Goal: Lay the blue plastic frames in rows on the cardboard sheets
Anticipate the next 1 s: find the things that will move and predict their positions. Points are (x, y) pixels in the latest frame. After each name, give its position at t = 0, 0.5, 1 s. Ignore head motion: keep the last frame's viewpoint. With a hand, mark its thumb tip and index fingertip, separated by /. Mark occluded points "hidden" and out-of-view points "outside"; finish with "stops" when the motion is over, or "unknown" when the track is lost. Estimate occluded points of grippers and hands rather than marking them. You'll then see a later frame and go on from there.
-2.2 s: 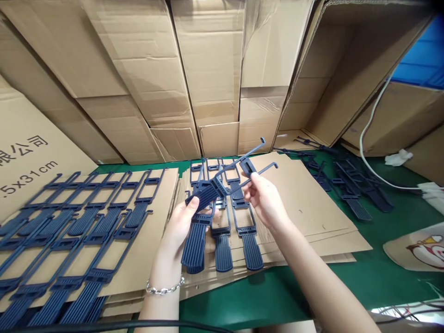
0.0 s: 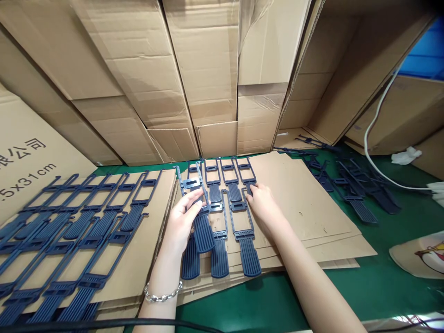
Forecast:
blue plastic frame: (198, 206) (206, 208) (237, 173)
left hand: (202, 200)/(201, 191) (209, 208)/(203, 188) (218, 209)/(219, 199)
right hand: (250, 194)/(249, 190) (224, 207)/(223, 191) (249, 198)/(254, 179)

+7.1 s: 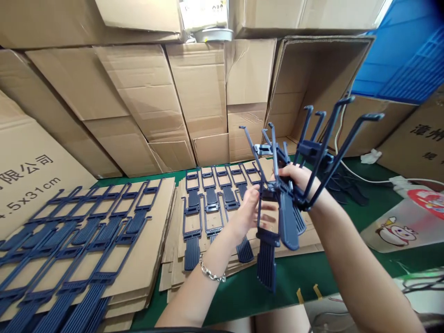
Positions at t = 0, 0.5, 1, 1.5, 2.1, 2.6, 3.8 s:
bunch of blue plastic frames: (288, 190) (272, 209) (256, 206) (247, 199) (222, 206) (217, 205) (220, 208)
small pile of blue plastic frames: (345, 187) (345, 187) (345, 187) (345, 187) (345, 187) (329, 173) (312, 178)
left hand: (257, 189)/(263, 187) (255, 200)/(257, 195) (252, 188)/(244, 185) (248, 187)/(236, 182) (218, 195)/(212, 193) (214, 195)/(209, 195) (215, 197)/(211, 196)
right hand: (276, 173)/(279, 177) (269, 194)/(268, 192) (254, 190)/(253, 176) (253, 187)/(254, 181) (309, 166)/(317, 162) (315, 172)/(335, 168) (320, 177)/(321, 176)

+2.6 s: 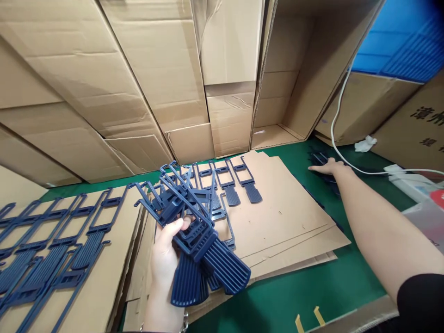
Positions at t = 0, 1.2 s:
small pile of blue plastic frames: (328, 170) (309, 177)
right hand: (308, 166)/(329, 160) (314, 171)/(315, 170)

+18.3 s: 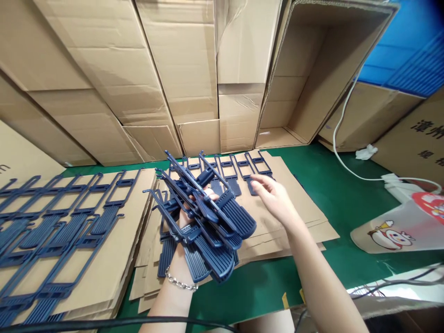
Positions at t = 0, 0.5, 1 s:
right hand: (253, 182)/(250, 178) (236, 203)/(225, 191) (233, 205)/(221, 185)

